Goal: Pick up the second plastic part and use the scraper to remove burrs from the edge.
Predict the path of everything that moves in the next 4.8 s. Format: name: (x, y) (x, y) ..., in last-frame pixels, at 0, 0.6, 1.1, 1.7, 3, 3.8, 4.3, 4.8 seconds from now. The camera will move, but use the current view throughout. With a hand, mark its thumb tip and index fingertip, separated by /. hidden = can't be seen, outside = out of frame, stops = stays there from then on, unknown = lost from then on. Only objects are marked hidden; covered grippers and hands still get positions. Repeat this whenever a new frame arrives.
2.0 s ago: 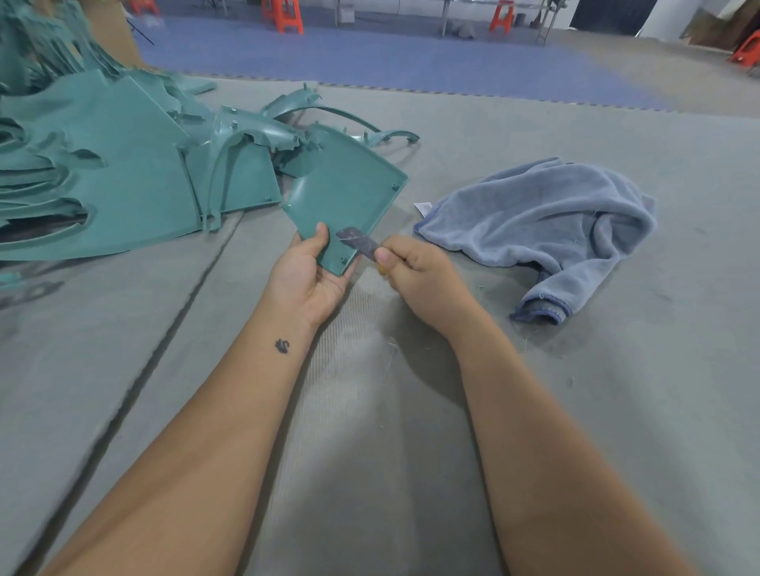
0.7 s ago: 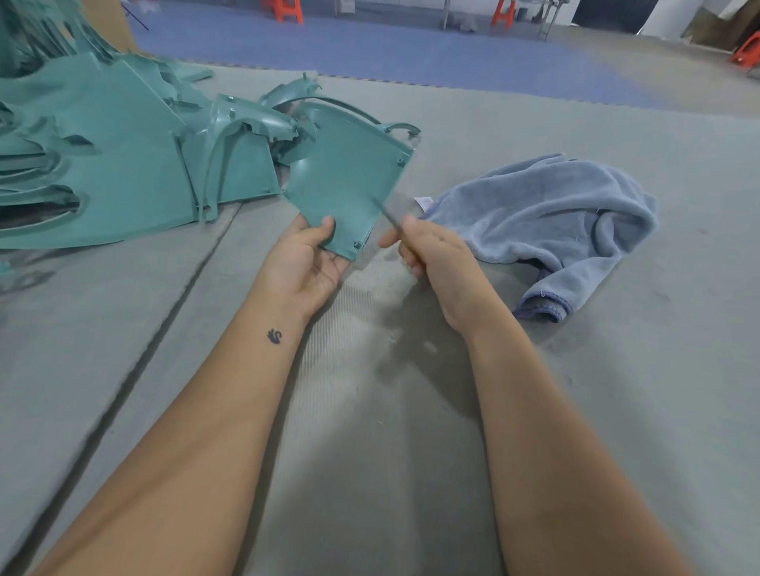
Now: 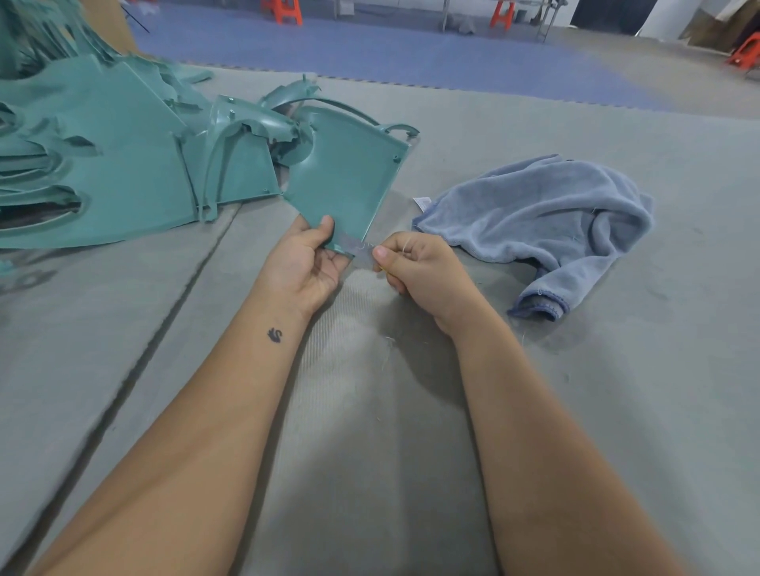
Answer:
teal plastic part: (344, 173) (348, 176) (356, 184) (346, 137) (358, 186) (369, 172) (383, 205) (361, 181)
yellow-handled scraper: (366, 253) (361, 263) (405, 216) (372, 247) (431, 222) (367, 241) (464, 209) (417, 273)
left hand: (333, 219)/(340, 197) (334, 222)/(343, 201) (341, 228)/(350, 202) (336, 204)/(338, 172) (340, 226)/(349, 204) (341, 222)/(358, 210) (345, 237)/(363, 226) (334, 225)/(346, 203)
right hand: (377, 249)/(379, 268) (372, 260)/(376, 279) (411, 221)/(405, 240) (383, 245)/(384, 267) (428, 213)/(423, 231) (378, 236)/(377, 254) (464, 204)/(454, 216) (490, 221)/(486, 209)

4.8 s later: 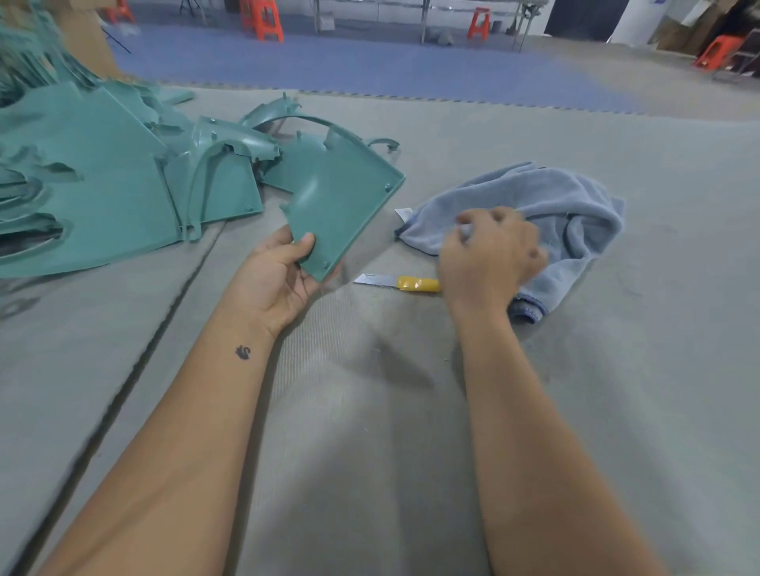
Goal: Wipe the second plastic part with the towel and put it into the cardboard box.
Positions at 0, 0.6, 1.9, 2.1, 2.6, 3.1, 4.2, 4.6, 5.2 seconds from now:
teal plastic part: (340, 196) (345, 197) (326, 198) (330, 196) (327, 171) (338, 168) (379, 200) (373, 207) (296, 271)
blue-grey towel: (532, 220) (517, 209) (505, 224) (502, 218) (482, 230) (488, 232) (515, 227) (495, 229) (444, 238)
left hand: (315, 239)/(326, 218) (317, 240)/(326, 217) (307, 237)/(307, 206) (315, 234)/(311, 200) (336, 240)/(326, 199) (342, 229)/(344, 197) (355, 250)/(355, 201) (352, 235)/(351, 190) (275, 202)/(328, 201)
right hand: (466, 229)/(463, 218) (496, 211)/(493, 204) (462, 231)/(467, 244) (476, 182)/(456, 184) (361, 247)/(384, 239) (373, 229)/(381, 260) (464, 209)/(466, 215) (384, 219)/(388, 212) (310, 254)/(299, 226)

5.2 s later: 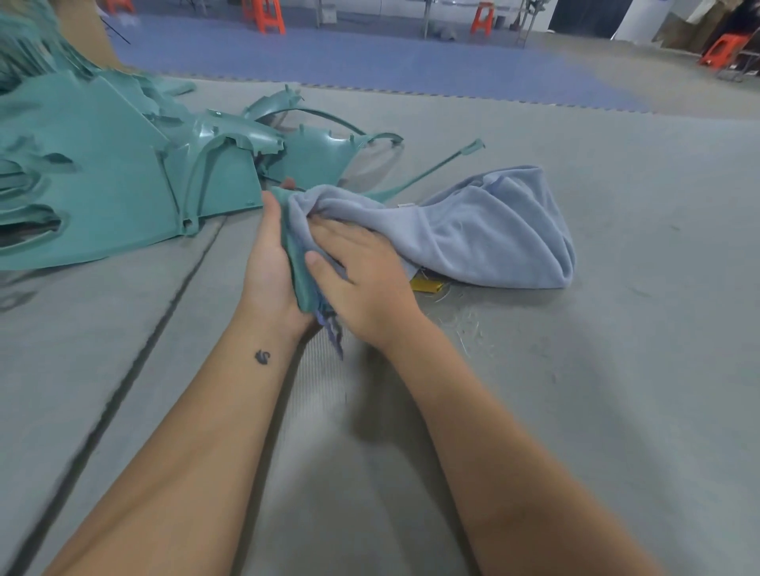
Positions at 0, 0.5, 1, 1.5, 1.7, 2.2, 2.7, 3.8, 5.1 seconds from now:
teal plastic part: (299, 267) (329, 260) (309, 287) (307, 281) (309, 288) (302, 292) (301, 283) (322, 262) (294, 206)
blue-grey towel: (451, 235) (479, 235) (454, 236) (449, 235) (450, 238) (442, 234) (449, 239) (469, 238) (447, 237)
left hand: (278, 196)/(332, 196) (293, 200)/(320, 181) (272, 208)/(331, 204) (270, 218)/(327, 224) (266, 223)/(311, 249) (271, 217)/(312, 211) (277, 206)/(338, 226) (319, 225)/(309, 194) (292, 229)/(304, 220)
right hand: (313, 250)/(302, 221) (364, 242)/(369, 264) (313, 240)/(298, 241) (328, 245)/(307, 243) (336, 272)/(314, 287) (308, 251)/(287, 247) (324, 259)/(332, 288) (380, 238)/(370, 245) (315, 262)/(347, 222)

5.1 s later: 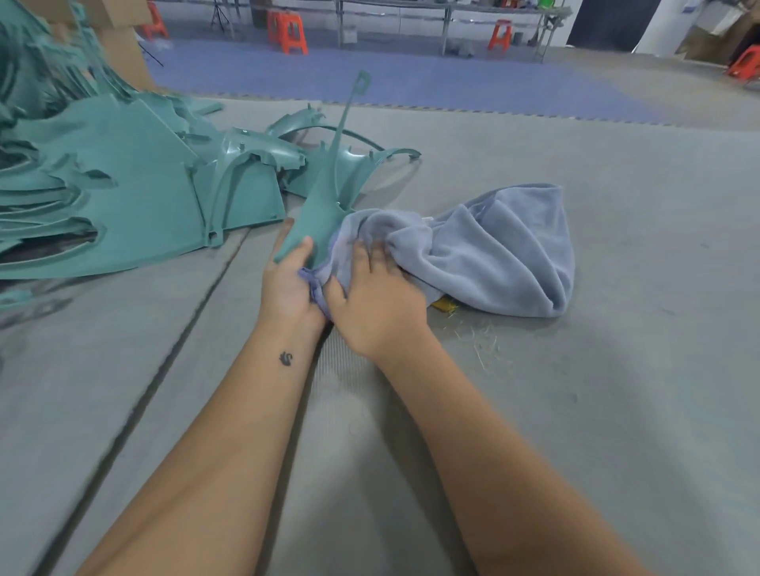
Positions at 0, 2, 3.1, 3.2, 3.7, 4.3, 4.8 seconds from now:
teal plastic part: (316, 220) (313, 226) (309, 226) (314, 233) (327, 302) (325, 306) (339, 307)
blue-grey towel: (465, 252) (468, 253) (475, 248) (486, 246) (491, 247) (475, 252) (500, 249)
left hand: (313, 242)/(324, 233) (301, 251)/(296, 242) (297, 232)/(271, 211) (284, 218)/(247, 195) (306, 258)/(326, 230) (301, 236)/(291, 253) (305, 237)/(293, 255)
right hand: (335, 274)/(366, 236) (339, 283)/(345, 299) (382, 215)/(390, 256) (457, 208)/(435, 220) (419, 233)/(409, 243) (360, 259)/(368, 277) (418, 247)/(427, 263)

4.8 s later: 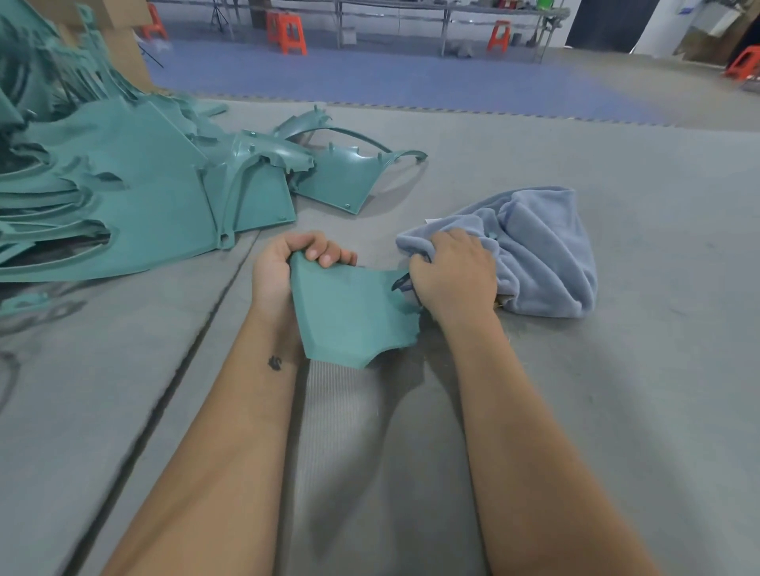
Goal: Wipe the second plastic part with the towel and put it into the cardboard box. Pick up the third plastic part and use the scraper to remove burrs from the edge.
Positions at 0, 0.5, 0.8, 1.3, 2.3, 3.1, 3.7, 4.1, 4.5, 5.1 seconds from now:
teal plastic part: (354, 309) (375, 313) (325, 282) (370, 238) (316, 206) (372, 238) (674, 349) outside outside hidden
blue-grey towel: (517, 252) (529, 252) (534, 244) (512, 245) (495, 251) (535, 284) stops
left hand: (321, 240)/(308, 257) (361, 253)/(373, 247) (290, 253)/(303, 229) (379, 251)/(393, 245) (325, 206)/(334, 217) (356, 247)/(324, 223) (647, 324)/(660, 315) outside outside (689, 362)/(733, 359)
right hand: (430, 249)/(439, 265) (471, 224)/(459, 240) (513, 212)/(493, 208) (408, 206)/(409, 181) (351, 249)/(368, 292) (407, 247)/(390, 240) (745, 346)/(745, 360) outside outside (705, 341)/(674, 315)

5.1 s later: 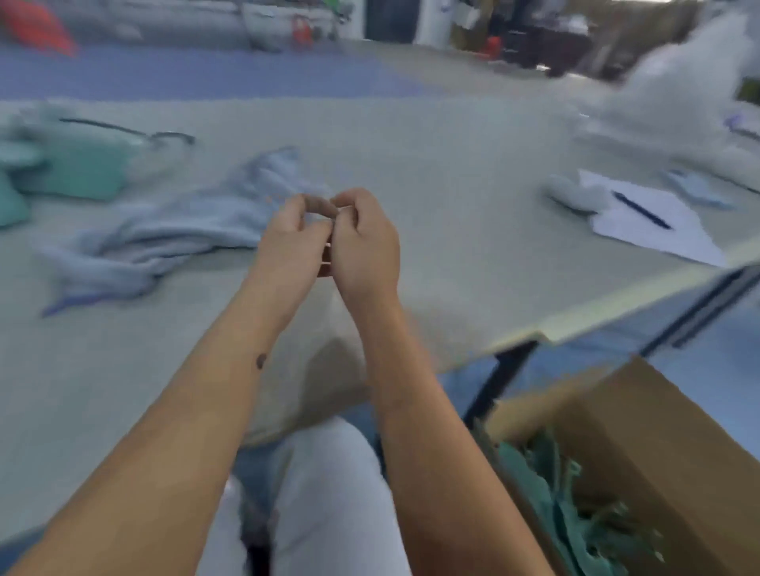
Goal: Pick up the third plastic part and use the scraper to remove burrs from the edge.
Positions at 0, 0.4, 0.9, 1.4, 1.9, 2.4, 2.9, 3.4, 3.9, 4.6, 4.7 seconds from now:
yellow-handled scraper: (137, 203) (137, 203) (137, 203) (113, 199) (96, 204) (41, 184) (65, 163) (41, 144) (13, 152) outside outside
blue-grey towel: (190, 232) (193, 218) (272, 114) (318, 154) stops
teal plastic part: outside outside outside outside outside outside (9, 167) (146, 163) (172, 157) (151, 151) (154, 150)
left hand: (329, 230)/(341, 218) (57, 277)/(36, 245) (169, 227)/(177, 200) outside outside outside outside/(28, 212) (105, 232)/(104, 253) (106, 229)/(111, 256) (61, 208)/(96, 233) (52, 204)/(95, 237)
right hand: (347, 218)/(329, 206) (198, 235)/(207, 201) (276, 72)/(308, 50) (222, 217)/(239, 212) (215, 238)/(218, 235) (182, 227)/(174, 225) (196, 221)/(189, 220) (178, 203)/(169, 217) (154, 207)/(140, 220) (134, 224)/(129, 235) (126, 224)/(122, 237)

